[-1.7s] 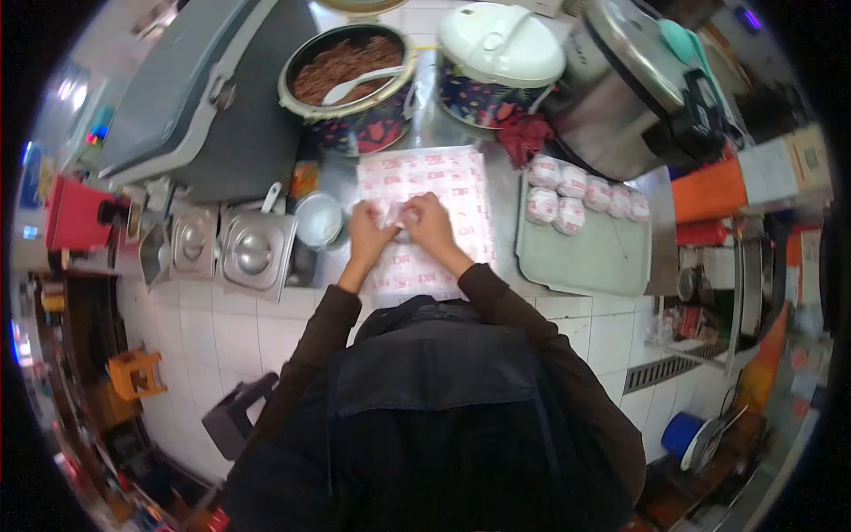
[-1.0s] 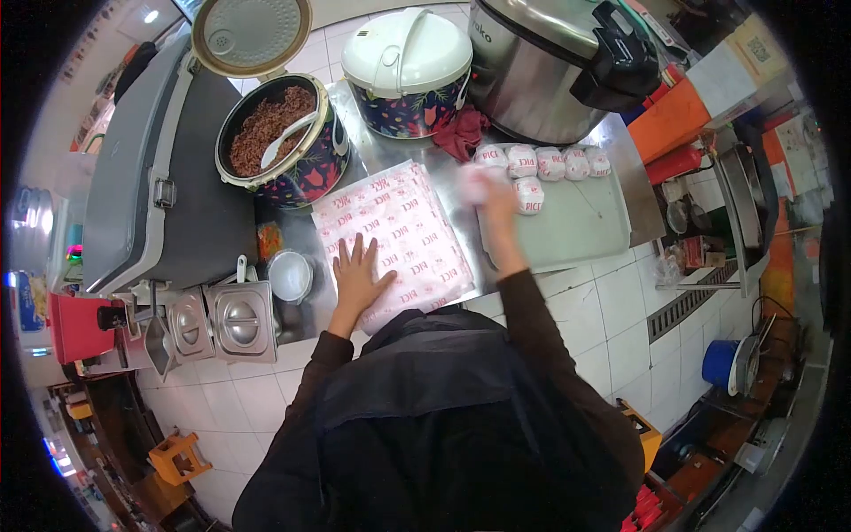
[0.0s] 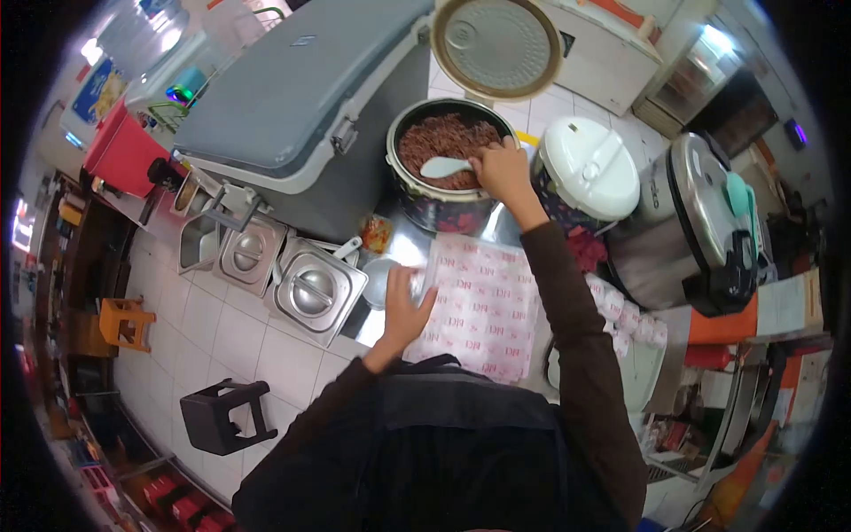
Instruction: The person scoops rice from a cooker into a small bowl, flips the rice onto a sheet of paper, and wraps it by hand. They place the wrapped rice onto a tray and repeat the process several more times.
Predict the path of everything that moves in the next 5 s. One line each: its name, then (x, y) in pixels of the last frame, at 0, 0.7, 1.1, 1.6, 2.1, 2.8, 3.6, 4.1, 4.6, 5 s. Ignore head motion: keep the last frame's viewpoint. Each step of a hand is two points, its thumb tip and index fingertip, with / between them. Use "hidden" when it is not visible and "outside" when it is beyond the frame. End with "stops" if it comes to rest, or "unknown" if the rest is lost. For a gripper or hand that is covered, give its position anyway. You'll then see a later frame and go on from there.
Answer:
small white bowl: (382, 282) (391, 283) (414, 259) (406, 253) (406, 241) (398, 167) (450, 120) (455, 114) (418, 134) (513, 259)
white rice paddle: (455, 166) (455, 126) (449, 146) (446, 171) (456, 159) (491, 121) (475, 100) (475, 98) (481, 157) (520, 236)
left hand: (432, 290)/(419, 273) (394, 299)/(383, 287) (406, 285)/(398, 258) (402, 246)/(401, 244) (405, 240)/(399, 237) (356, 163)/(389, 148) (422, 95)/(445, 102) (418, 99)/(452, 95) (372, 121)/(419, 115) (475, 254)/(455, 224)
right hand: (470, 166)/(481, 159) (466, 126)/(467, 123) (458, 146)/(458, 140) (442, 174)/(445, 172) (456, 162)/(453, 165) (494, 116)/(490, 127) (494, 124)/(483, 113) (489, 111)/(475, 104) (483, 141)/(482, 137) (540, 240)/(506, 232)

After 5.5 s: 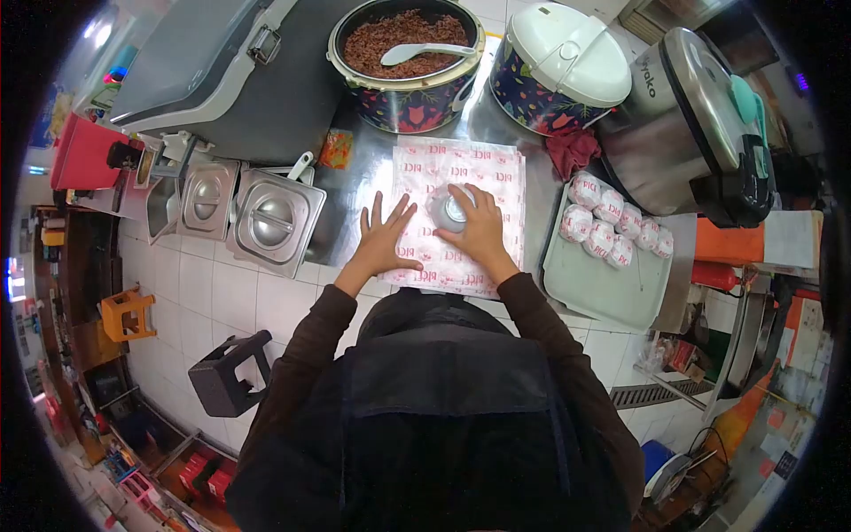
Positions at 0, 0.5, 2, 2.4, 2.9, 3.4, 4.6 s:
small white bowl: (451, 209) (513, 189) (347, 197) stops
left hand: (419, 271)/(414, 206) (425, 284)/(433, 265) (452, 272)/(470, 244) (459, 260)/(471, 230) (444, 237)/(454, 216) (427, 253)/(435, 240) (425, 238)/(434, 228)
right hand: (442, 229)/(452, 189) (541, 189)/(517, 175) (498, 214)/(507, 217) (464, 178)/(468, 164) (466, 196)/(462, 184) (477, 256)/(472, 244) (476, 246)/(476, 236)

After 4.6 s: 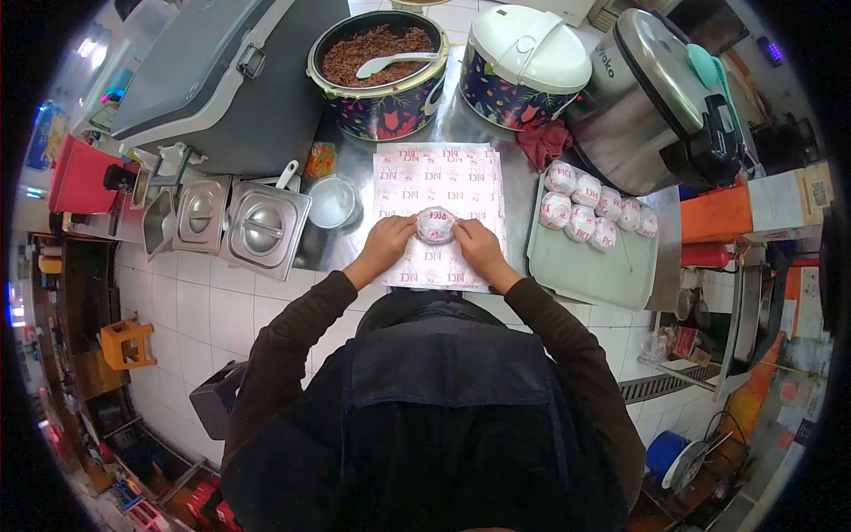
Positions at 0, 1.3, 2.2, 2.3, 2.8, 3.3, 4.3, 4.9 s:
small white bowl: (331, 202) (331, 202) (331, 202) (331, 202) (331, 202) (369, 198) (352, 137) (336, 126)
white rice paddle: (391, 61) (391, 61) (391, 61) (391, 61) (391, 61) (375, 54) (390, 62) (395, 51)
pink-printed rice wrapping paper: (435, 225) (436, 203) (625, 242) (625, 240) (620, 240) hidden hidden hidden
left hand: (408, 235)/(415, 224) (438, 213)/(424, 191) (396, 228)/(396, 211) (386, 233)/(384, 217) (324, 247)/(330, 241) (331, 186)/(365, 174) (317, 121)/(336, 111) (297, 118)/(327, 107)
right hand: (458, 239)/(456, 229) (446, 216)/(443, 201) (626, 243)/(621, 247) (625, 243)/(627, 249) (365, 195)/(377, 173) (380, 59)/(397, 49) (387, 66)/(399, 57) (393, 52)/(395, 51)

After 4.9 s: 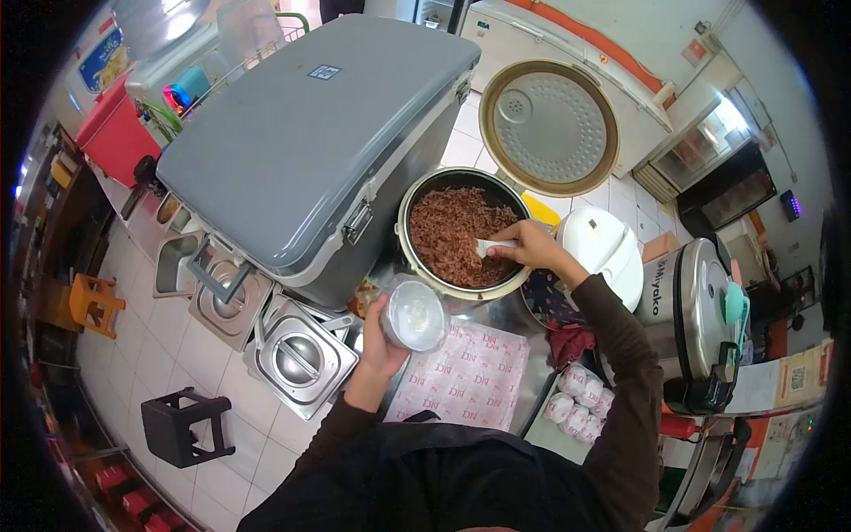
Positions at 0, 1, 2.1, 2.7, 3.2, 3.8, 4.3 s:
small white bowl: (415, 315) (475, 226) (404, 295) (410, 284) (480, 234) (479, 244) (473, 256)
white rice paddle: (492, 246) (497, 226) (472, 230) (493, 226) (498, 228) (497, 250) (490, 249)
left hand: (381, 295)/(410, 287) (457, 196)/(474, 200) (359, 282)/(408, 264) (376, 268)/(410, 256) (450, 205)/(486, 203) (442, 212)/(487, 216) (439, 225)/(481, 229)
right hand: (493, 253)/(491, 244) (530, 250)/(522, 233) (484, 235)/(482, 225) (506, 239)/(500, 224) (530, 270)/(526, 253) (542, 271)/(525, 256) (531, 270)/(512, 253)

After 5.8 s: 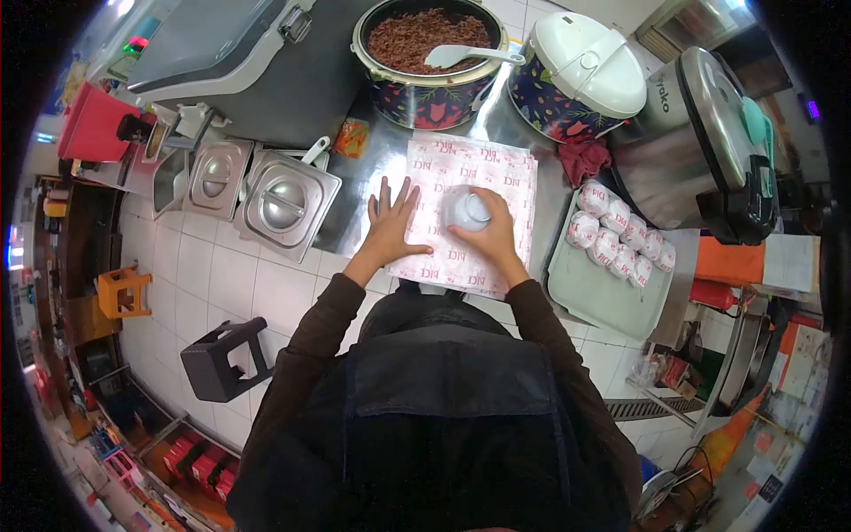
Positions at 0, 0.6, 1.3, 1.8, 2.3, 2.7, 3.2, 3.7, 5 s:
small white bowl: (467, 210) (378, 180) (356, 179) stops
left hand: (430, 252)/(417, 194) (424, 283)/(426, 274) (422, 262)/(418, 259) (426, 262)/(422, 250) (431, 260)/(434, 251) (430, 240)/(439, 224) (468, 272)/(481, 237) (466, 272)/(480, 237) (437, 221)/(463, 206)
right hand: (456, 227)/(476, 189) (385, 170)/(387, 163) (458, 268)/(461, 262) (474, 267)/(475, 264) (483, 266)/(478, 256) (495, 247)/(490, 245) (470, 178)/(474, 163) (470, 179)/(472, 168) (466, 249)/(453, 228)

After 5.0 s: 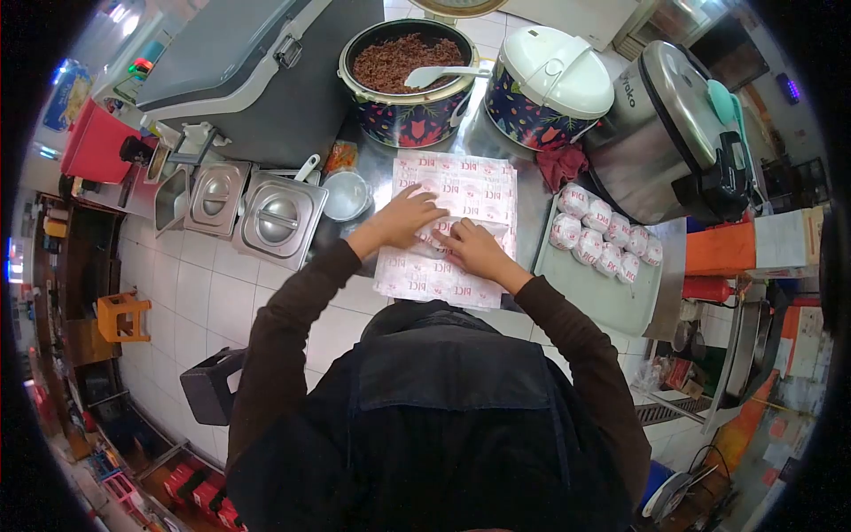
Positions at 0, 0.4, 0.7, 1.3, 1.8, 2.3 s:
left hand: (422, 229)/(445, 213) (413, 238)/(428, 227) (416, 253)/(424, 241) (425, 212)/(428, 205) (421, 248)/(429, 232) (435, 222)/(428, 217)
right hand: (451, 256)/(437, 235) (452, 256)/(439, 235) (477, 261)/(474, 248) (478, 226)/(477, 211) (470, 252)/(470, 240) (453, 218)/(462, 227)

